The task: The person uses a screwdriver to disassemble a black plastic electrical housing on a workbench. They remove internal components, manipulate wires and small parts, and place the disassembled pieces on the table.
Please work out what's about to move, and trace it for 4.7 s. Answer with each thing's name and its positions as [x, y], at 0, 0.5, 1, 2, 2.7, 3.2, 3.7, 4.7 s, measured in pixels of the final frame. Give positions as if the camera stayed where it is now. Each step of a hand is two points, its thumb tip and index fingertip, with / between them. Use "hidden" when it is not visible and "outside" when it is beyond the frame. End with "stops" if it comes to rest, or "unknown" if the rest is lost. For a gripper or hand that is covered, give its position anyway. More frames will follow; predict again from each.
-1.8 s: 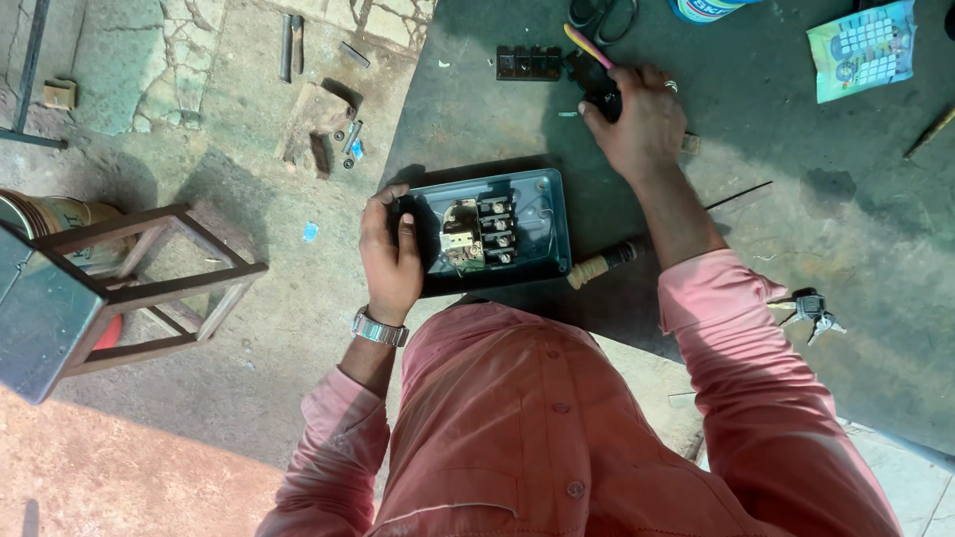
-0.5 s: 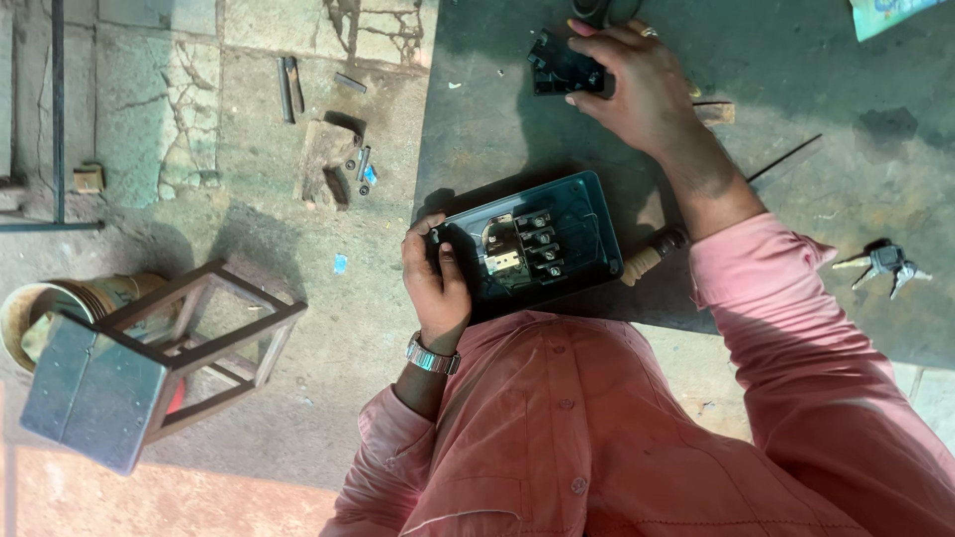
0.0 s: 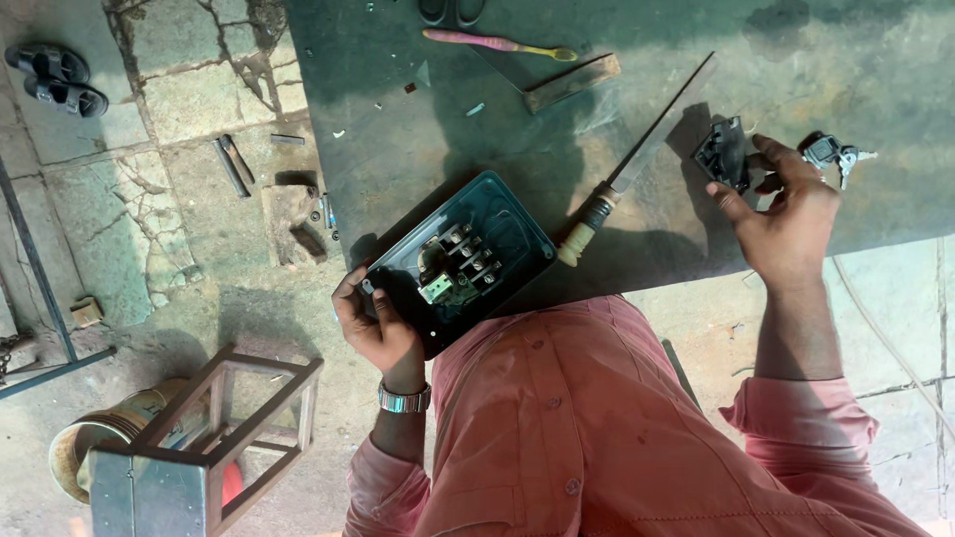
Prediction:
black plastic electrical housing: [460, 263] [470, 256] [473, 255] [487, 226] [493, 232] [464, 242] [450, 250] [451, 251]
dark grey plastic switch cover: [722, 152] [698, 209] [698, 209] [698, 209] [698, 209] [698, 209] [698, 209] hidden
black contact strip with metal pads: [758, 176] [718, 208] stops
small metal contact piece: [475, 109] [475, 109] [490, 131] [648, 164] [601, 156] [536, 166] [556, 183] [560, 157]
left hand: [378, 293]/[360, 271] [392, 296]/[378, 273] [395, 294]/[388, 274] [447, 261]/[440, 234] [450, 275]/[445, 245] [457, 249]/[446, 219] [411, 263]/[412, 242] [393, 282]/[384, 259]
right hand: [711, 192]/[756, 145] [536, 139]/[528, 118] [504, 130]/[504, 117] [665, 169]/[669, 161] [610, 164]/[614, 145] [564, 181]/[563, 168] [577, 194]/[578, 171] [626, 155]/[620, 114]

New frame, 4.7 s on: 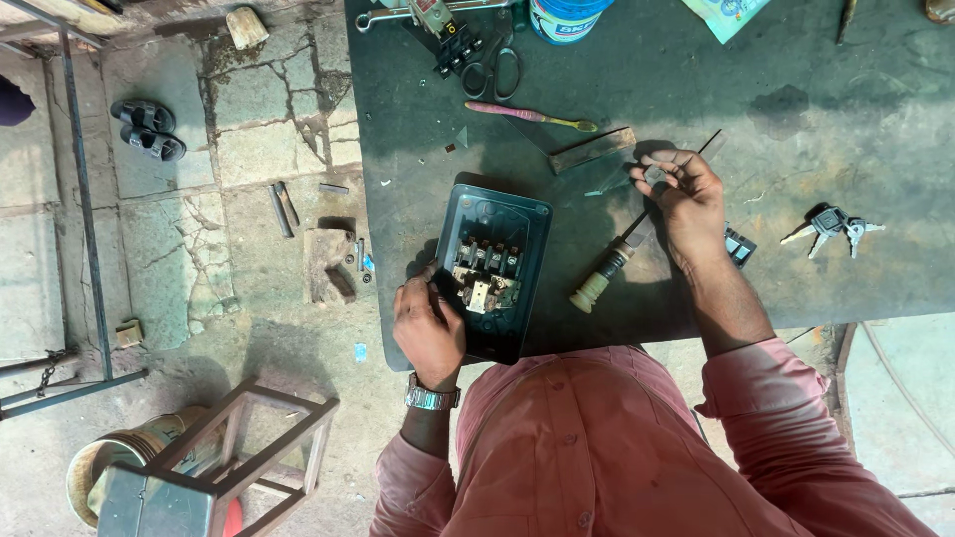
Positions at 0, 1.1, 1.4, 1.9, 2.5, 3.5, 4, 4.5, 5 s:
black plastic electrical housing: [489, 272] [501, 263] [504, 265] [502, 267] [508, 259] [504, 261] [507, 255] [507, 255] [500, 260]
left hand: [434, 295]/[428, 273] [440, 299]/[432, 271] [444, 298]/[435, 269] [441, 300]/[433, 269] [441, 303]/[431, 274] [471, 316]/[438, 267] [501, 332]/[439, 271] [503, 327]/[445, 267] [297, 390]/[365, 283]
right hand: [659, 197]/[655, 159] [651, 177]/[655, 167] [653, 177]/[658, 172] [644, 168]/[651, 154] [659, 175]/[668, 161] [662, 171]/[672, 168] [665, 168]/[675, 160] stops

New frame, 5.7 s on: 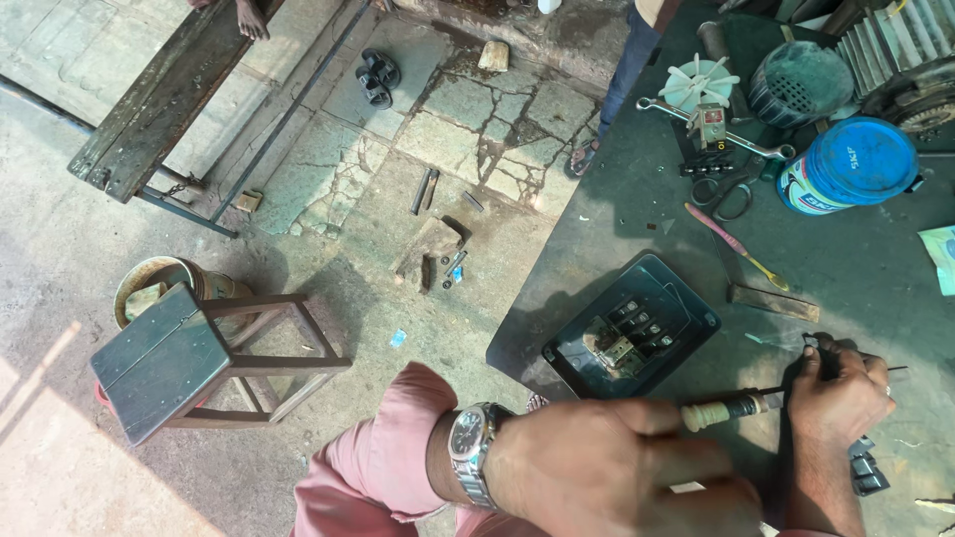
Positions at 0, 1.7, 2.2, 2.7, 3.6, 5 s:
black plastic electrical housing: [631, 331] [631, 331] [631, 331] [631, 331] [628, 328] [611, 324]
metal coil assembly with red label: [710, 134] [710, 134] [710, 134] [710, 134] [710, 134] [763, 344]
right hand: [811, 363]/[821, 359] [819, 366]/[822, 363] [819, 362]/[818, 358] [812, 352]/[816, 351] [737, 207]/[757, 175] [779, 362]/[754, 320]

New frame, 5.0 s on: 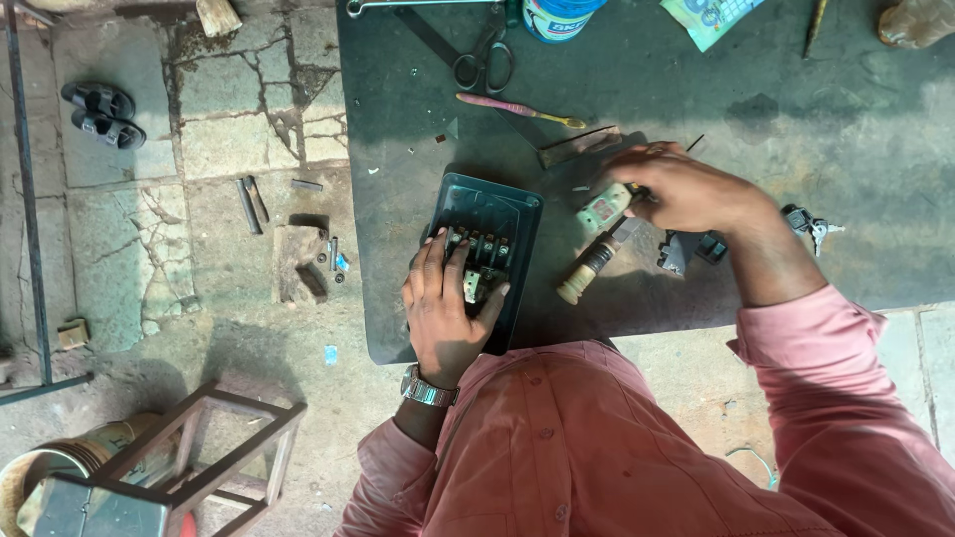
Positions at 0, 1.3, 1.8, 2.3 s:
metal coil assembly with red label: [609, 207] [653, 187] stops
right hand: [630, 212]/[592, 187] [673, 259]/[661, 234] unknown

